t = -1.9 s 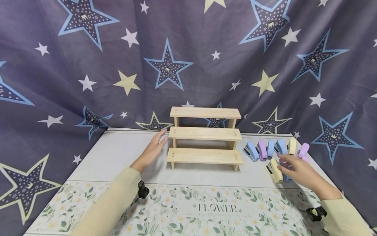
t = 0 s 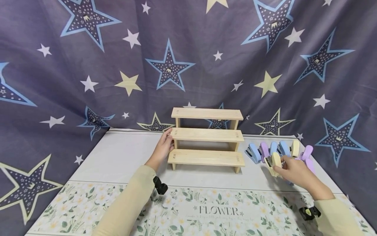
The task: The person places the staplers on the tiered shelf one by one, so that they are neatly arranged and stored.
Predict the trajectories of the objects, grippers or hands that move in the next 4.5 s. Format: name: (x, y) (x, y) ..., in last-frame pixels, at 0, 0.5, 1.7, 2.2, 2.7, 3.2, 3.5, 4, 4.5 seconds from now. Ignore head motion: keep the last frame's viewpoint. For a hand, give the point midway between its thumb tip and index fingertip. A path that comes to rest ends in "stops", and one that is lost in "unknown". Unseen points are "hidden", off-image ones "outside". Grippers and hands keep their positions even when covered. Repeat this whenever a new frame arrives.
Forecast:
pale yellow stapler: (274, 164) (262, 150) (210, 122) (198, 111) (195, 108) stops
right hand: (271, 165) (258, 151) (207, 123) (194, 113) (190, 110) (190, 110) (189, 112) (190, 110) (191, 108)

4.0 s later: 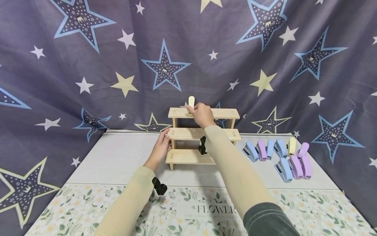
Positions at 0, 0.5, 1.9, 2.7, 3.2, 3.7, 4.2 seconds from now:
right hand: (186, 110) (187, 108) (238, 133) (281, 158) (282, 168) (280, 172) (281, 173)

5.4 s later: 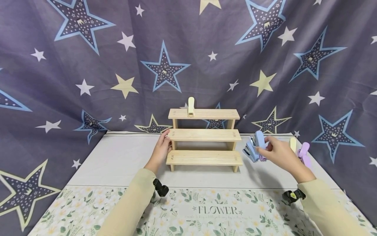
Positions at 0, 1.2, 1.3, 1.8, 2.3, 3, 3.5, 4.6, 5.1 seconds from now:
light blue stapler: (259, 144) (216, 118) (214, 116) (210, 110) (208, 107) stops
right hand: (255, 146) (213, 122) (211, 121) (205, 114) (204, 111) (203, 110) (204, 107) (248, 145) (251, 157)

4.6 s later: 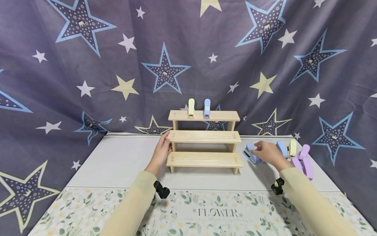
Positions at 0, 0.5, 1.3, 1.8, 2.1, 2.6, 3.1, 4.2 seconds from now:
light blue stapler: (252, 153) (252, 153) (253, 155) (255, 153) (255, 145) (251, 130) (238, 118) (226, 109)
right hand: (248, 147) (251, 159) (251, 160) (253, 156) (253, 148) (248, 133) (235, 122) (221, 113)

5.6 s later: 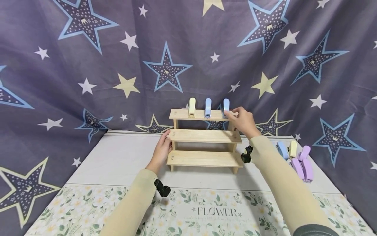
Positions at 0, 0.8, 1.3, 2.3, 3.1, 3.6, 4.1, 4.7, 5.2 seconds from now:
purple stapler: (263, 153) (263, 153) (262, 153) (260, 155) (261, 146) (254, 136) (232, 133) (199, 131) (185, 129)
right hand: (225, 112) (253, 133) (259, 150) (256, 157) (257, 148) (250, 139) (228, 136) (197, 133) (182, 132)

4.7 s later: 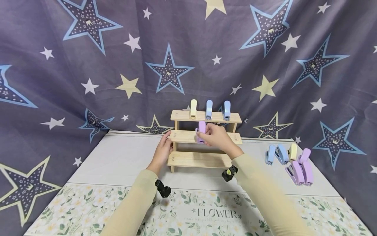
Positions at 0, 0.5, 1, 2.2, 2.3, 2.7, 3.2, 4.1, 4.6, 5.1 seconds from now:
purple stapler: (201, 132) (187, 130) (182, 130) stops
right hand: (198, 134) (184, 133) (178, 133) (177, 130) (178, 130) (186, 132) (210, 134) (264, 147) (267, 157) (265, 158)

